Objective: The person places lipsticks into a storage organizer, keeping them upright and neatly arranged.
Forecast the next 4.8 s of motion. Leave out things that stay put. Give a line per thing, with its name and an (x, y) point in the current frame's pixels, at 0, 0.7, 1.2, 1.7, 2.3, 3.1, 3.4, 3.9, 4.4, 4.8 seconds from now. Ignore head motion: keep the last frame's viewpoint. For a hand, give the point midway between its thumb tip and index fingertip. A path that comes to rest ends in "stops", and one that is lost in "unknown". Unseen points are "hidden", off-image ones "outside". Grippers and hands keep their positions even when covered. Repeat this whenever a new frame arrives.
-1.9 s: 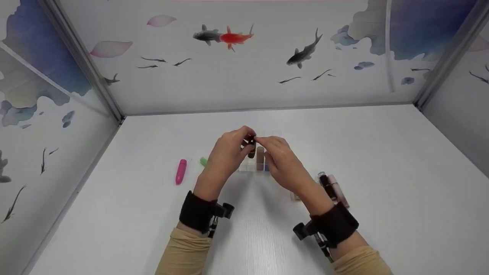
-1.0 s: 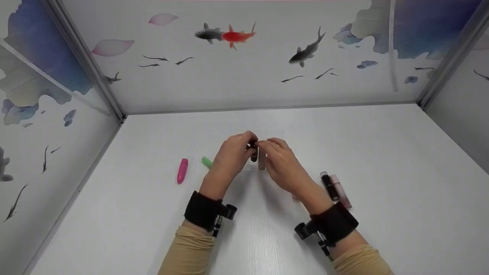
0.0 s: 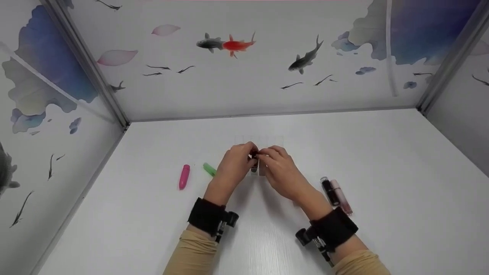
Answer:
black lipstick with silver top: (330, 192) (330, 192) (330, 192) (330, 192) (330, 192) (330, 192) (330, 191) (328, 189) (327, 187) (322, 178)
left hand: (261, 157) (261, 158) (260, 158) (260, 155) (285, 160) (333, 204) (335, 207) (332, 209) (330, 203) (325, 185)
right hand: (263, 161) (264, 163) (264, 165) (269, 159) (307, 155) (327, 176) (324, 178) (320, 180) (319, 175) (318, 163)

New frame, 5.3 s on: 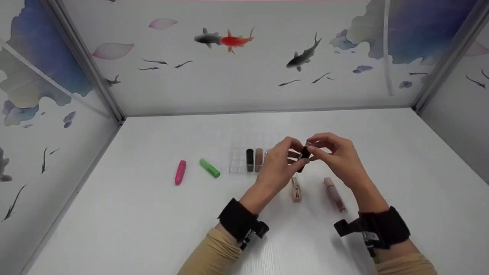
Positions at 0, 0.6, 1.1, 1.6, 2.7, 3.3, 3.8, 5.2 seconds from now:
black lipstick with silver top: (303, 158) (279, 152) (250, 150) (239, 150) (240, 153) (241, 156) (241, 158) (242, 161)
left hand: (308, 155) (289, 144) (260, 143) (248, 143) (248, 146) (249, 149) (248, 150) (248, 154)
right hand: (310, 147) (292, 145) (263, 148) (252, 151) (251, 156) (252, 157) (252, 160) (252, 166)

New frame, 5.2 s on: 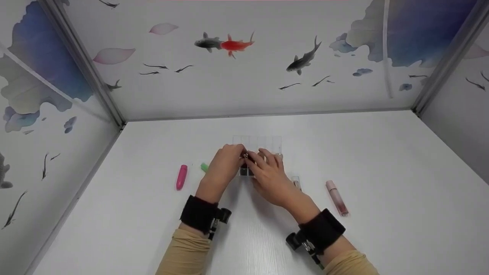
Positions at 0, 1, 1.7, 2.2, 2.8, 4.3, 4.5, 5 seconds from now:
pale pink lip gloss tube: (337, 198) (337, 198) (337, 198) (337, 198) (337, 198) (325, 185) (323, 181) (303, 160)
left hand: (249, 158) (258, 150) (289, 169) (325, 197) (341, 215) (327, 186) (328, 178) (310, 159)
right hand: (253, 170) (282, 159) (321, 167) (335, 179) (332, 185) (327, 186) (326, 178) (310, 157)

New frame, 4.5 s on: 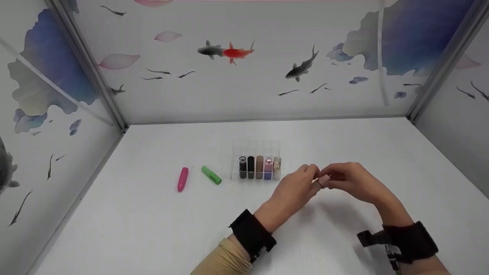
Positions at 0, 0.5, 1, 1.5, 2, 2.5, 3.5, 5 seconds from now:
pale pink lip gloss tube: (319, 183) (300, 163) (272, 152) (243, 150) (234, 154) (235, 158) (235, 164) (235, 166)
left hand: (324, 181) (307, 162) (282, 148) (253, 145) (242, 145) (242, 150) (241, 155) (241, 155)
right hand: (322, 181) (307, 161) (283, 150) (256, 152) (247, 153) (247, 158) (245, 165) (248, 166)

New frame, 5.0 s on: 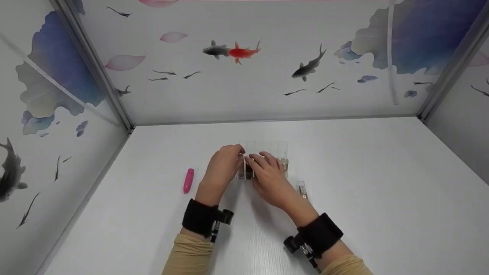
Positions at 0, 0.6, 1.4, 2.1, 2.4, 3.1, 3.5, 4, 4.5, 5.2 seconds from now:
gold lipstick with clear cap: (302, 190) (302, 190) (302, 190) (306, 197) (306, 195) (303, 177) (301, 164) (290, 156) (288, 150) (287, 146)
left hand: (247, 156) (260, 154) (304, 194) (309, 208) (307, 208) (303, 181) (300, 159) (292, 149) (290, 143) (288, 144)
right hand: (255, 168) (279, 157) (310, 182) (306, 193) (305, 194) (305, 176) (300, 166) (294, 154) (295, 148) (296, 149)

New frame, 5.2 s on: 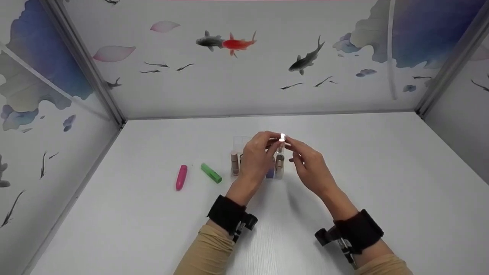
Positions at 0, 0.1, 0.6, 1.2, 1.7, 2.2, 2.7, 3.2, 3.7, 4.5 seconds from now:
gold lipstick with clear cap: (281, 145) (281, 145) (281, 148) (281, 147) (281, 148) (282, 151) stops
left hand: (284, 140) (283, 141) (282, 143) (281, 143) (282, 143) (283, 147) (282, 148) (282, 152) stops
right hand: (292, 146) (292, 147) (291, 148) (291, 148) (291, 148) (291, 151) (290, 153) (289, 155) stops

